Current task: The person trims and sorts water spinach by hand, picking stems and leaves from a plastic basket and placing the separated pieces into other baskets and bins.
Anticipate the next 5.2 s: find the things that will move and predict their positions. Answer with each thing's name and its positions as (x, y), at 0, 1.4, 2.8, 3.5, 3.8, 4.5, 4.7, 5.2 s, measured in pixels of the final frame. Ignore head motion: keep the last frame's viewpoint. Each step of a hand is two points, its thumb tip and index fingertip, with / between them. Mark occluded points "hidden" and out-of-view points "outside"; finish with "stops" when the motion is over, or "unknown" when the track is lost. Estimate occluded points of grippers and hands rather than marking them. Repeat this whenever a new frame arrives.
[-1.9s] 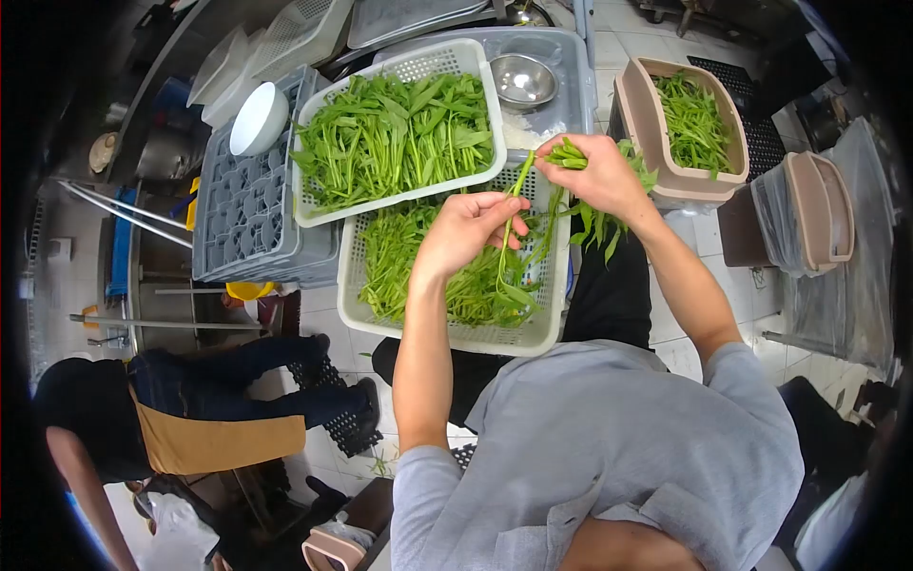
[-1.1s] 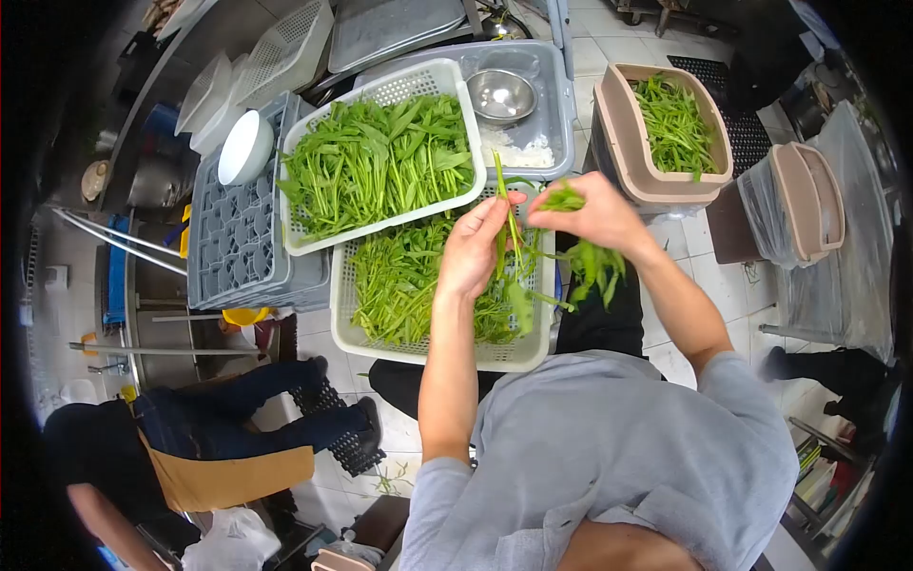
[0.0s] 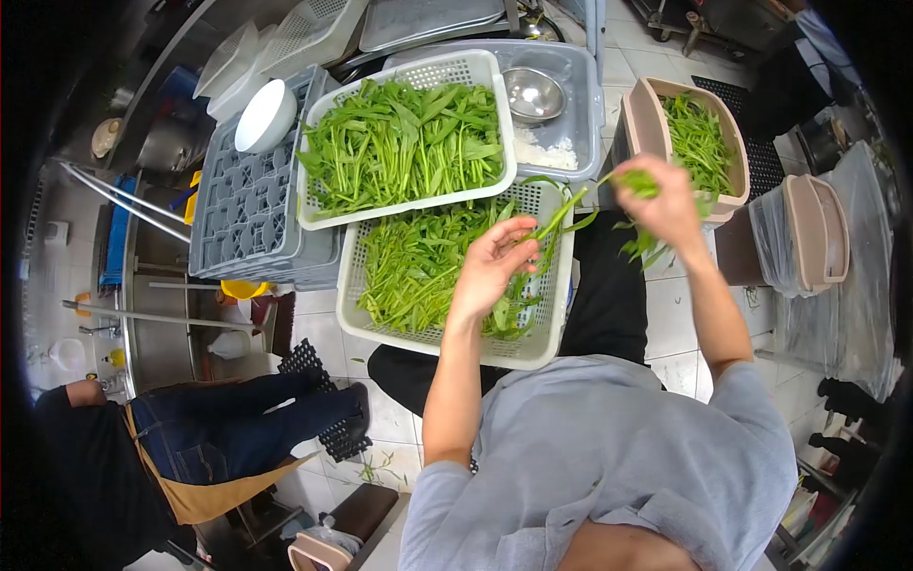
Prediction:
thick bunch of water spinach: (653, 217) (580, 231) (696, 214) (414, 127) hidden hidden hidden hidden
long water spinach stalk: (553, 226) (522, 252) hidden hidden hidden hidden hidden hidden
left hand: (535, 244)/(534, 221) (467, 247)/(488, 239) (575, 236)/(575, 224) (428, 334)/(427, 324) (423, 309)/(420, 297) (417, 305)/(412, 299) (417, 287)/(414, 283) (423, 282)/(419, 277)
right hand: (621, 190)/(618, 173) (554, 178)/(552, 178) (729, 173)/(719, 170) (422, 135)/(401, 107) (756, 138)/(717, 64) (815, 166)/(810, 73) (804, 170)/(803, 64) unknown

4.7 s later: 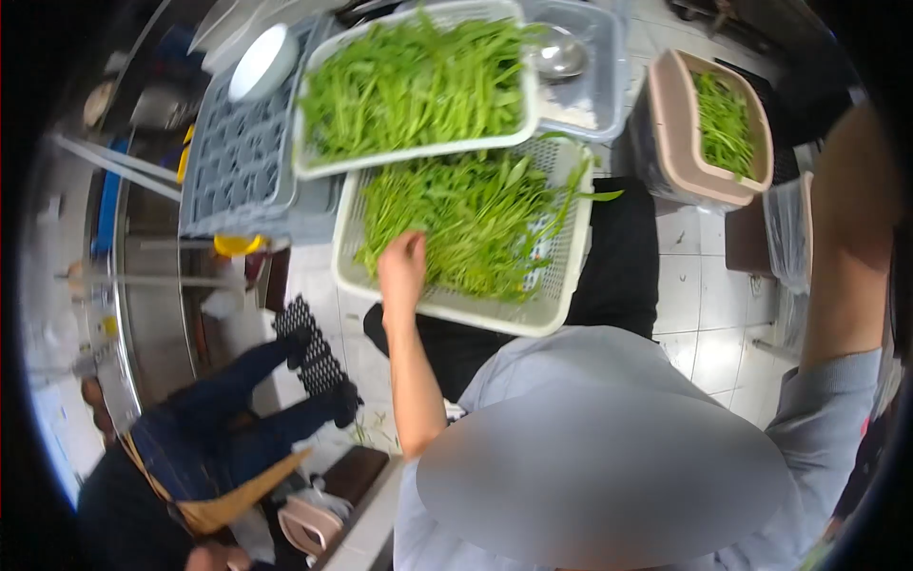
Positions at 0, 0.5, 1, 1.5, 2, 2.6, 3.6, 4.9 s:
leafy water spinach stalk: hidden hidden hidden hidden (471, 198) (488, 202) hidden (585, 213)
left hand: (420, 241)/(417, 236) (426, 236)/(422, 230) (455, 238)/(447, 228) (543, 234)/(538, 233) (433, 238)/(432, 232) (433, 255)/(435, 254) (788, 118)/(788, 67) (461, 260)/(456, 243)

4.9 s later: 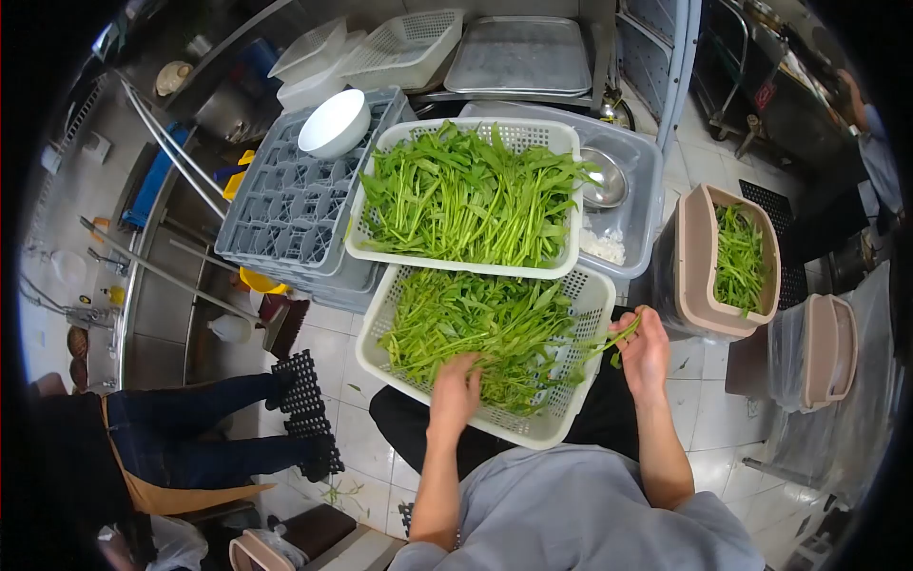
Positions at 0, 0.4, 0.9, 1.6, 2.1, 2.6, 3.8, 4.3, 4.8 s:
leafy water spinach stalk: (602, 350) (600, 368) (575, 382) (784, 298) hidden hidden hidden hidden hidden
small bunch of water spinach: hidden hidden hidden hidden hidden (587, 387) (745, 298) (681, 314) (624, 349)
left hand: (483, 372)/(482, 356) (451, 352)/(448, 342) (438, 349)/(441, 342) (460, 365)/(457, 360) (481, 366)/(477, 360) (472, 379)/(469, 374) (468, 347)/(453, 319) (472, 352)/(465, 346) (461, 347)/(453, 335)
right hand: (648, 310)/(635, 312) (631, 315)/(618, 318) (557, 334)/(552, 321) (785, 281)/(787, 269) (710, 301)/(713, 291) (542, 392)/(542, 380) (732, 293)/(739, 274) (659, 308)/(664, 291) (589, 351)/(588, 338)

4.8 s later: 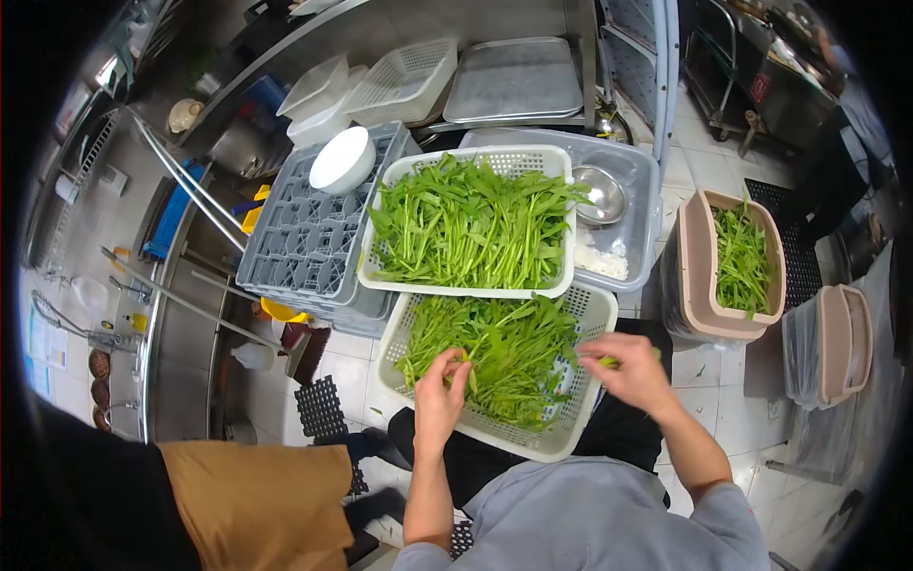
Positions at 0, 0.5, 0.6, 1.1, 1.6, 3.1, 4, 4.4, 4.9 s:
small bunch of water spinach: (616, 361) (583, 377) (581, 376) (584, 374) (591, 377) (588, 374) (601, 368) (610, 375) (641, 394)
left hand: (465, 367)/(458, 356) (494, 384)/(477, 351) (503, 392)/(487, 356) (502, 395)/(499, 383) (515, 393)/(512, 387) (540, 374)/(540, 360) (534, 372)/(542, 370) (498, 365)/(511, 365) (503, 382)/(500, 374)
right hand: (582, 365)/(581, 353) (522, 387)/(513, 371) (521, 386)/(509, 369) (522, 400)/(516, 383) (529, 405)/(529, 392) (579, 324)/(571, 329) (567, 329)/(564, 331) (584, 329)/(581, 331) (679, 338)/(668, 334)

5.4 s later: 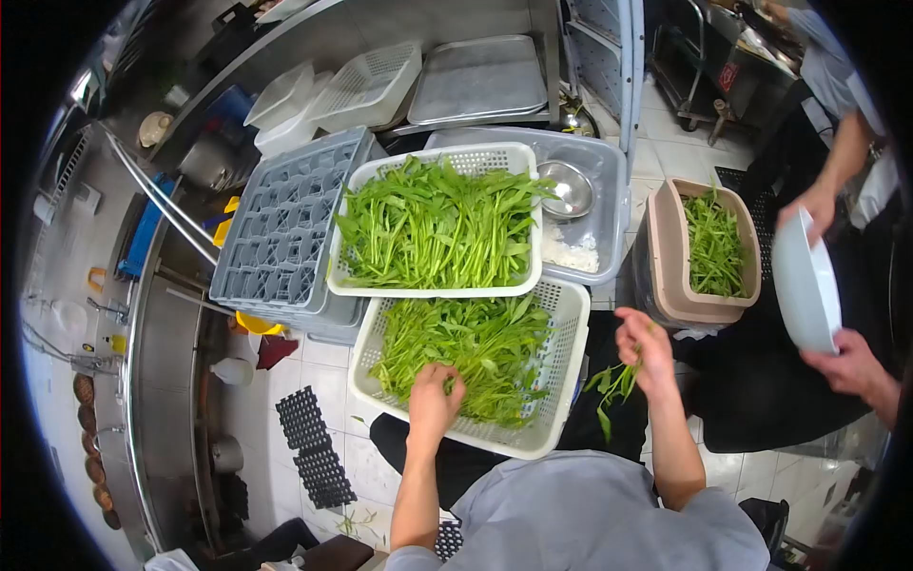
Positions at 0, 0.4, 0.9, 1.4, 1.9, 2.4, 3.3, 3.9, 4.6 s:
small bunch of water spinach: (619, 380) (551, 350) (554, 350) (554, 360) (579, 359) (593, 358) (550, 357) (563, 350) (585, 325)
left hand: (457, 381)/(452, 373) (443, 390)/(437, 378) (463, 391)/(458, 378) (482, 391)/(479, 382) (504, 350)/(505, 342) (688, 265)/(698, 234) (471, 389)/(466, 367) (488, 402)/(484, 391) (469, 367)/(463, 364)
right hand: (633, 317)/(619, 311) (490, 375)/(482, 363) (491, 385)/(483, 374) (497, 393)/(500, 389) (531, 376)/(532, 366) (594, 335)/(588, 328) (556, 322)/(549, 321) (589, 309)/(580, 307) (602, 298)/(591, 290)

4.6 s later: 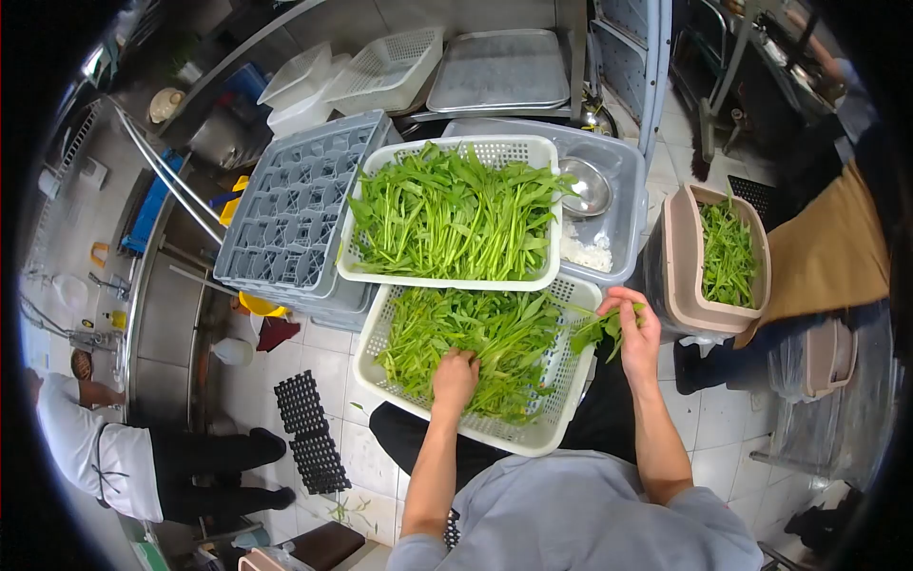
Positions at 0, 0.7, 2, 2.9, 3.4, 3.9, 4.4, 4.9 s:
small bunch of water spinach: (602, 325) (569, 341) (599, 353) (615, 336) (589, 360) (571, 344) (563, 360) (556, 362)
left hand: (477, 360)/(471, 357) (467, 379)/(463, 364) (507, 347)/(508, 338) (501, 344)/(504, 329) (466, 374)/(464, 368) (435, 365)/(434, 361) (464, 397)/(463, 383) (432, 375)/(430, 367)
right hand: (621, 300)/(609, 290) (506, 373)/(486, 362) (543, 364)/(545, 355) (645, 296)/(636, 292) (617, 302)/(606, 304) (551, 336)/(545, 323) (495, 400)/(486, 385) (540, 332)/(535, 327)

